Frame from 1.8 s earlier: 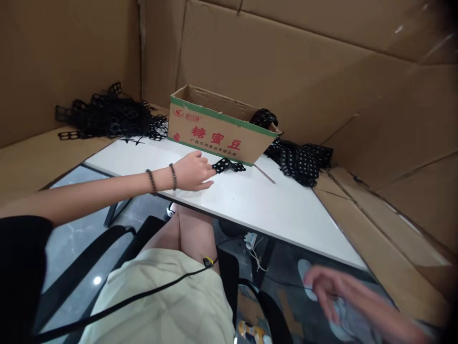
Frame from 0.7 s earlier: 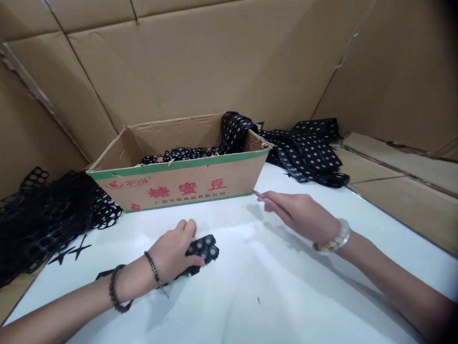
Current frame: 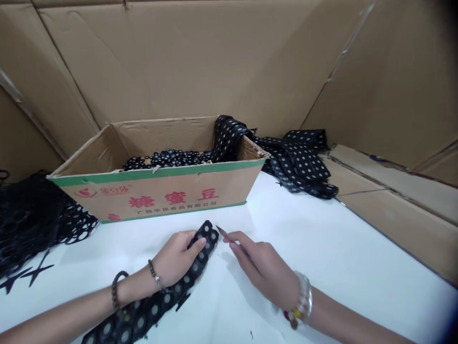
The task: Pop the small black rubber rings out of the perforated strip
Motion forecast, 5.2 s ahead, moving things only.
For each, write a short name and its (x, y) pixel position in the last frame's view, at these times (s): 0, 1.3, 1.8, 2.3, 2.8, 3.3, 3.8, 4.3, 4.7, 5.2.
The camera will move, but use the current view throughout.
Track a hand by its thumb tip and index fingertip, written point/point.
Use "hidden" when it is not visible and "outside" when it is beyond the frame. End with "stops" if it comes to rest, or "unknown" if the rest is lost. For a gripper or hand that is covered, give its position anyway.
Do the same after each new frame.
black perforated rubber strip: (159, 298) (155, 311) (158, 303) (155, 307) (154, 315) (166, 297) (164, 301) (162, 303) stops
thin metal pick tool: (228, 237) (213, 243) (216, 245) (212, 245) (218, 238) (223, 231) (213, 241) (209, 242) (211, 240) (213, 239)
left hand: (207, 237)/(206, 250) (203, 239)/(196, 255) (202, 236)/(200, 252) (202, 237)/(202, 252) (201, 244)/(201, 254) (197, 235)/(195, 250) (199, 236)/(203, 248) (199, 236)/(201, 249) (201, 242)/(195, 256) (200, 238)/(193, 252)
right hand: (234, 243)/(225, 241) (225, 252)/(218, 250) (224, 252)/(225, 252) (227, 253)/(224, 253) (223, 253)/(212, 242) (231, 232)/(230, 237) (218, 245)/(219, 246) (219, 248)/(217, 249) (223, 252)/(211, 242) (222, 244)/(219, 245)

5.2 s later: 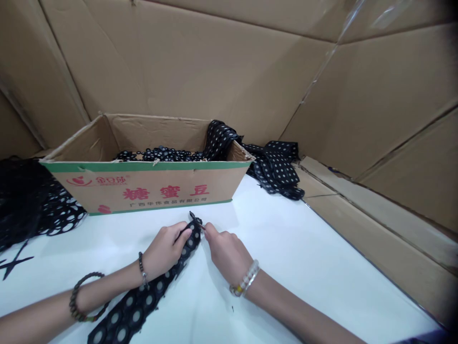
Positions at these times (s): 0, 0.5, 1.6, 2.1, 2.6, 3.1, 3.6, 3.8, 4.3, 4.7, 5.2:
black perforated rubber strip: (155, 288) (154, 287) (154, 277) (146, 285) (146, 288) (144, 290) (147, 285) (148, 280) stops
thin metal pick tool: (205, 228) hidden (233, 209) (235, 141) (206, 237) (202, 235) (200, 233) (218, 211) (215, 143) (197, 224) (194, 231)
left hand: (192, 228)/(185, 241) (194, 229)/(185, 241) (194, 230)/(183, 241) (197, 241)/(193, 241) (198, 234)/(195, 237) (190, 235)/(185, 250) (194, 233)/(192, 241) (192, 230)/(188, 238) (192, 239)/(194, 239) (192, 232)/(193, 241) (191, 231)/(192, 241)
right hand: (211, 235)/(208, 236) (216, 241)/(196, 214) (232, 210)/(226, 194) (231, 147)/(246, 115) (211, 241)/(202, 223) (213, 250)/(194, 221) (200, 231)/(188, 226) (216, 214)/(207, 207) (217, 142)/(226, 118) (198, 228)/(193, 206) (200, 236)/(194, 213)

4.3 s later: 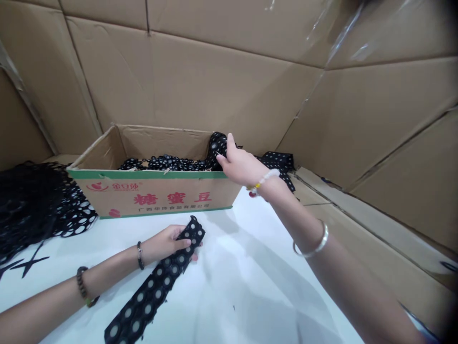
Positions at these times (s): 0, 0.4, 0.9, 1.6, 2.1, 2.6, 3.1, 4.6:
black perforated rubber strip: (160, 279) (159, 281) (159, 282) (160, 290) (161, 282) (159, 283) (158, 294) (167, 278)
thin metal pick tool: (220, 156) (202, 229) (199, 236) (206, 231) (212, 228) (204, 240) hidden (204, 228)
left hand: (198, 242)/(199, 243) (198, 236)/(198, 245) (197, 235)/(197, 245) (193, 241)/(190, 253) (196, 233)/(195, 243) (195, 235)/(195, 245) (191, 239)/(187, 253) (195, 234)/(196, 243)
right hand: (221, 156)/(229, 135) (203, 232)/(198, 212) (204, 240)/(198, 219) (208, 251)/(194, 223) (215, 228)/(208, 213) (209, 244)/(201, 223) (205, 252)/(195, 225) (207, 233)/(196, 220)

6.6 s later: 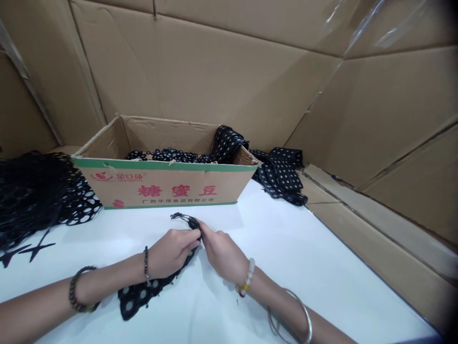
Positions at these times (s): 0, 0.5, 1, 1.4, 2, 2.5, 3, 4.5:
black perforated rubber strip: (166, 275) (170, 262) (170, 263) (167, 264) (166, 267) (166, 275) (168, 274) (168, 280)
left hand: (196, 239)/(191, 251) (188, 223)/(180, 235) (194, 222)/(189, 234) (194, 223)/(189, 235) (193, 225)/(192, 236) (189, 231)/(188, 241) (191, 231)/(188, 241) (190, 242)/(195, 248)

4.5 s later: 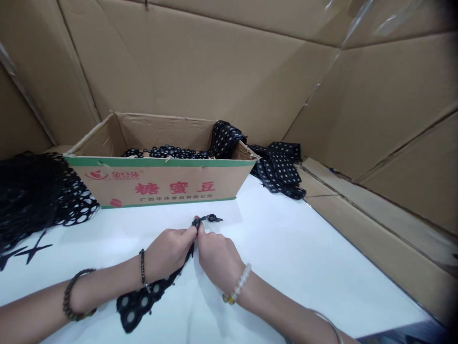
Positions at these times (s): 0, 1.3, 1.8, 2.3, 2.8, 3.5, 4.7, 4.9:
black perforated rubber strip: (168, 277) (168, 265) (170, 265) (169, 267) (169, 275) (175, 252) (176, 263) (177, 266)
thin metal pick tool: hidden (200, 224) (201, 223) (201, 225) (207, 221) (215, 216) hidden hidden
left hand: (190, 239)/(195, 244) (195, 225)/(199, 227) (194, 224)/(200, 225) (193, 225)/(196, 230) (191, 233)/(192, 238) (193, 221)/(193, 227) (191, 230)/(189, 240) (191, 233)/(190, 242)
right hand: (211, 243)/(200, 227) (202, 226)/(192, 221) (199, 223)/(187, 222) (202, 227)/(191, 220) (201, 235)/(191, 225) (214, 213)/(207, 215) (210, 236)/(199, 229) (207, 237)/(198, 230)

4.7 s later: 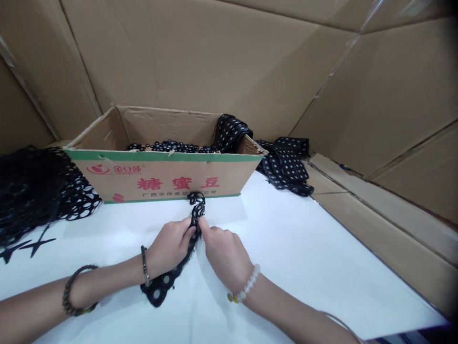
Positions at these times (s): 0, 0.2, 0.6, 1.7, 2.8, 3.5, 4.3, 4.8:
black perforated rubber strip: (179, 260) (180, 263) (181, 249) (182, 247) (184, 245) (184, 243) stops
left hand: (194, 227)/(192, 237) (195, 230)/(193, 239) (195, 222)/(192, 233) (196, 220)/(193, 228) (193, 221)/(189, 233) (196, 220)/(190, 232) (200, 220)/(203, 216) (200, 219)/(203, 220)
right hand: (214, 233)/(202, 226) (211, 234)/(201, 227) (219, 217)/(213, 217) (222, 226)/(210, 215) (214, 234)/(203, 226) (219, 232)/(203, 221) (204, 222)/(197, 213) (206, 220)/(194, 210)

